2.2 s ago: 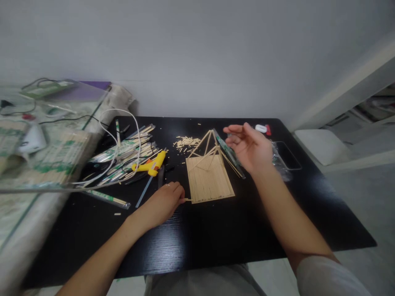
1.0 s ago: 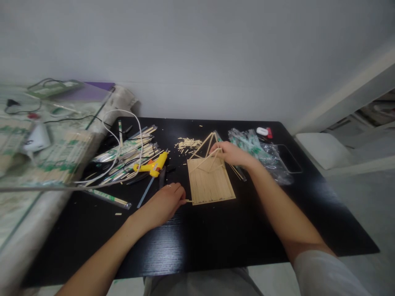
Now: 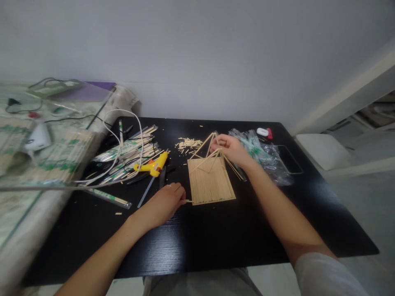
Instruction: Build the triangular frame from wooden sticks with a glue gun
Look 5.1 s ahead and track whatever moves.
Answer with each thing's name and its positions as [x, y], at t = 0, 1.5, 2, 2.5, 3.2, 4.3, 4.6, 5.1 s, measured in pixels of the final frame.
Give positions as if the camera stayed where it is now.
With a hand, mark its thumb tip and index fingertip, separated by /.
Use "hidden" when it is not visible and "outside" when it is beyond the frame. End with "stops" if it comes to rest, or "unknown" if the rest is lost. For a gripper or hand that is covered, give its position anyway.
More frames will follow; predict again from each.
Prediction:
right hand: [211, 147]/[213, 146] [210, 148]/[213, 145] [211, 148]/[209, 149] [217, 146]/[215, 143] [225, 138]/[224, 141] [219, 144]/[217, 147] [227, 130]/[225, 134] [227, 132]/[226, 134]

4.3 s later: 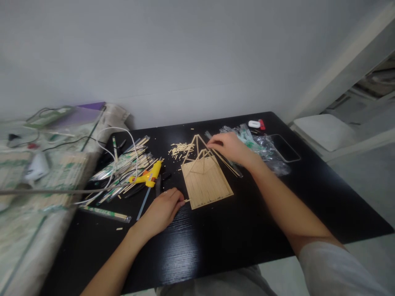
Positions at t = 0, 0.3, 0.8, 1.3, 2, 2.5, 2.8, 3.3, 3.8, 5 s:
right hand: [209, 144]/[207, 148] [212, 130]/[212, 134] [214, 132]/[214, 134] [207, 146]/[205, 148] [219, 120]/[216, 130] [228, 119]/[229, 118] [200, 157]/[199, 140] [195, 157]/[194, 149] [195, 156]/[196, 151] [197, 155]/[198, 148]

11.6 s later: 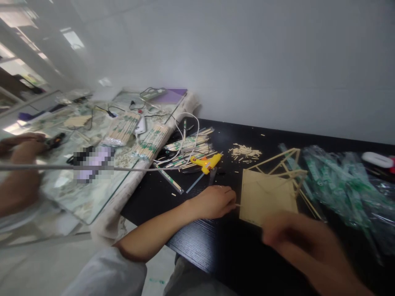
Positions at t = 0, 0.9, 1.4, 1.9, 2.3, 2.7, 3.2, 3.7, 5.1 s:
yellow hot glue gun: [210, 163] [210, 163] [210, 163] [210, 163] [210, 163] [210, 163] [210, 163] [208, 161] [198, 157]
pair of short wooden sticks: [238, 206] [238, 200] [237, 200] [231, 190] [230, 189] [230, 189] [231, 190] [231, 186] [231, 186]
left hand: [236, 207]/[233, 204] [236, 202]/[233, 201] [235, 201]/[233, 200] [228, 191]/[226, 193] [229, 191]/[228, 191] [232, 196]/[230, 195] [229, 186]/[227, 188] [196, 165]/[206, 158] [197, 160]/[196, 158]
right hand: [268, 237]/[266, 240] [232, 239]/[237, 246] [232, 234]/[250, 243] [231, 232]/[247, 241] stops

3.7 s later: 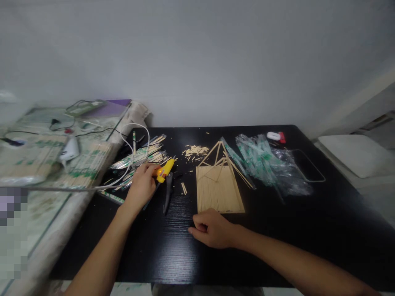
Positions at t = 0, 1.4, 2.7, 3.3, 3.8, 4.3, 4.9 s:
yellow hot glue gun: [164, 170] [154, 168] [155, 174] [188, 205] [184, 191] stops
long wooden stick: hidden [165, 167] [173, 177] [207, 211] [203, 210] [201, 211] [200, 212]
left hand: [151, 178]/[161, 167] [151, 172]/[152, 170] [167, 180]/[165, 180] [193, 211]/[190, 208] [189, 195]/[185, 194] stops
right hand: [192, 231]/[207, 232] [192, 232]/[207, 232] [191, 232]/[200, 230] [190, 216]/[190, 225] [194, 212]/[189, 220] [192, 217]/[189, 223] [191, 218]/[189, 224]

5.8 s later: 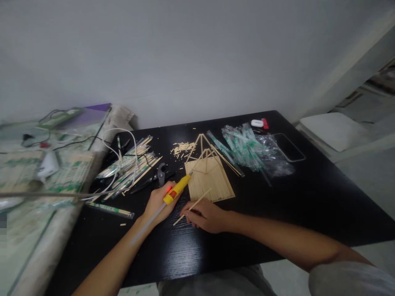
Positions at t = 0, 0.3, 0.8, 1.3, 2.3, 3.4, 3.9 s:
yellow hot glue gun: [177, 189] [177, 189] [176, 189] [177, 190] [177, 190] [170, 173] [174, 176]
left hand: [180, 191]/[178, 192] [180, 191]/[179, 191] [180, 191]/[178, 192] [180, 191]/[179, 192] [179, 192]/[179, 191] [169, 186]/[163, 173] [170, 186]/[164, 172]
right hand: [184, 214]/[185, 221] [184, 213]/[185, 221] [184, 213]/[184, 221] [184, 213]/[184, 220] [184, 213]/[184, 220] [186, 214]/[183, 220] [186, 211]/[179, 216]

